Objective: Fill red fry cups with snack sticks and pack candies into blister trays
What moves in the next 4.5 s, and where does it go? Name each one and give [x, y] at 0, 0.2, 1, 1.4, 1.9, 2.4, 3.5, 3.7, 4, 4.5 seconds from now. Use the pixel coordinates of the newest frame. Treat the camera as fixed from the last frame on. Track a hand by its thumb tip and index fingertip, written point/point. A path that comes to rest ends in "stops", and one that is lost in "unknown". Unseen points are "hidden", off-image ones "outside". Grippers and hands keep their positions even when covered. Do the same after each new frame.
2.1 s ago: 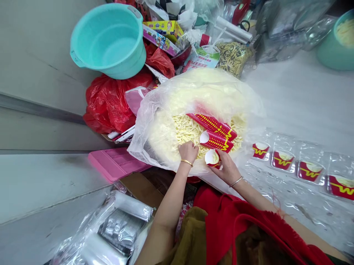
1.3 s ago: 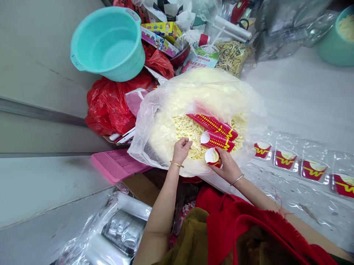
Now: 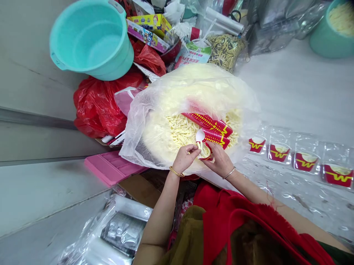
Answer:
red paper fry cup: [206, 152] [205, 151] [207, 151] [218, 162] [340, 173] outside outside hidden hidden hidden
left hand: [201, 151]/[200, 154] [206, 155]/[205, 159] [191, 140]/[191, 138] [215, 164]/[213, 151] [298, 177]/[303, 172] outside outside [241, 140]/[237, 138] [203, 139]/[200, 136] [191, 138]/[190, 139]
right hand: [202, 159]/[204, 143] [204, 159]/[203, 145] [203, 158]/[208, 142] [210, 164]/[214, 148] [287, 172]/[300, 159] outside unknown

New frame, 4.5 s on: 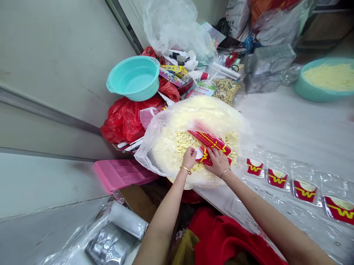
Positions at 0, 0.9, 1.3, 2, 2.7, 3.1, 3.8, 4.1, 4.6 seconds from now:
red paper fry cup: [202, 155] [213, 165] [205, 163] [205, 162] [204, 163] [207, 166] [209, 162] [202, 162] [209, 164]
left hand: [195, 152]/[194, 152] [194, 146]/[192, 149] [188, 151]/[189, 152] [200, 158]/[196, 163] [199, 160]/[200, 161] [206, 166]/[206, 168] [193, 149]/[192, 150] [195, 153]/[193, 154] [209, 166]/[211, 169]
right hand: [206, 163]/[208, 148] [208, 172]/[215, 156] [200, 171]/[207, 154] [203, 168]/[207, 154] [202, 171]/[207, 156] [206, 171]/[205, 158] [206, 170]/[213, 155] [199, 169]/[205, 153] [207, 169]/[206, 155]

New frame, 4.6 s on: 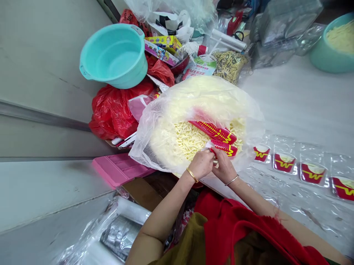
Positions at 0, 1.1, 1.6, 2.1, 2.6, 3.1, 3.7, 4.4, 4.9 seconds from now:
red paper fry cup: [213, 156] [205, 149] [212, 155] [214, 151] [223, 159] [323, 179] outside outside outside
left hand: [213, 158]/[215, 162] [198, 141]/[194, 144] [211, 156]/[211, 160] [192, 134]/[193, 134] [226, 167]/[227, 162] [322, 189]/[325, 182] outside outside outside
right hand: [211, 162]/[210, 148] [203, 157]/[209, 141] [209, 161]/[210, 147] [211, 158]/[218, 143] [220, 163]/[222, 150] [313, 184]/[326, 170] outside outside outside

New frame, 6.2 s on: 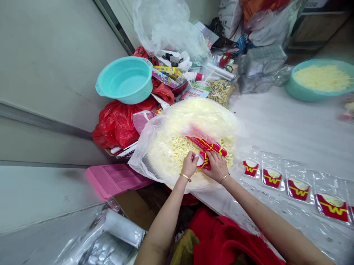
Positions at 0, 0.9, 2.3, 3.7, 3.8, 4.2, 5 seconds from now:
red paper fry cup: [202, 160] [201, 160] [200, 163] [204, 170] [203, 169] [205, 167] [199, 161]
left hand: [198, 157]/[196, 158] [178, 145]/[179, 144] [196, 159]/[196, 159] [205, 171]/[206, 173] [204, 168]/[206, 168] [175, 142]/[177, 140] [194, 160]/[193, 155]
right hand: [204, 167]/[207, 152] [196, 170]/[204, 154] [196, 170]/[202, 156] [201, 177]/[203, 162] [200, 176]/[203, 161] [202, 175]/[207, 159] [196, 169]/[201, 153]

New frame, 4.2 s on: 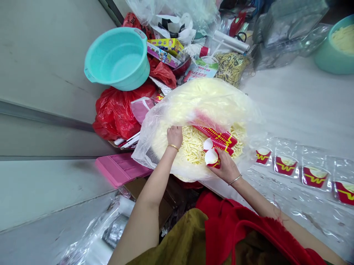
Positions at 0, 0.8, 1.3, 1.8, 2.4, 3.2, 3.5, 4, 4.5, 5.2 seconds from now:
red paper fry cup: [213, 158] [206, 153] [210, 155] [213, 154] [208, 153] [214, 156] [215, 156] [212, 158] [216, 166] outside
left hand: [178, 132]/[180, 129] [201, 151]/[199, 145] [209, 156]/[213, 153] [184, 138]/[187, 132] [192, 141]/[191, 141] [196, 142]/[192, 138] [194, 142]/[192, 142] [199, 150]/[198, 151] [202, 158]/[200, 150] outside
right hand: [209, 165]/[214, 149] [202, 160]/[208, 142] [206, 161]/[211, 145] [209, 162]/[215, 146] [203, 160]/[209, 143] [210, 162]/[216, 148] [211, 163]/[217, 148] [208, 165]/[214, 149] [211, 172]/[219, 155] outside

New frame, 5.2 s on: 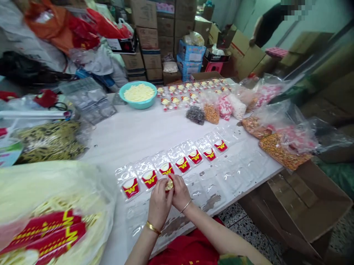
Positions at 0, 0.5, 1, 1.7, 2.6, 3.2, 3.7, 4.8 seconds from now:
red paper fry cup: [169, 184] [235, 141] [233, 136] [229, 132] [232, 137] hidden hidden hidden
left hand: [171, 188]/[172, 182] [235, 143]/[235, 145] [232, 137]/[232, 139] [226, 151]/[227, 144] [221, 153]/[222, 148] outside outside outside
right hand: [169, 188]/[168, 175] [232, 145]/[239, 137] [233, 140]/[232, 136] [230, 138]/[229, 134] [229, 143]/[229, 139] outside outside/[27, 264] outside

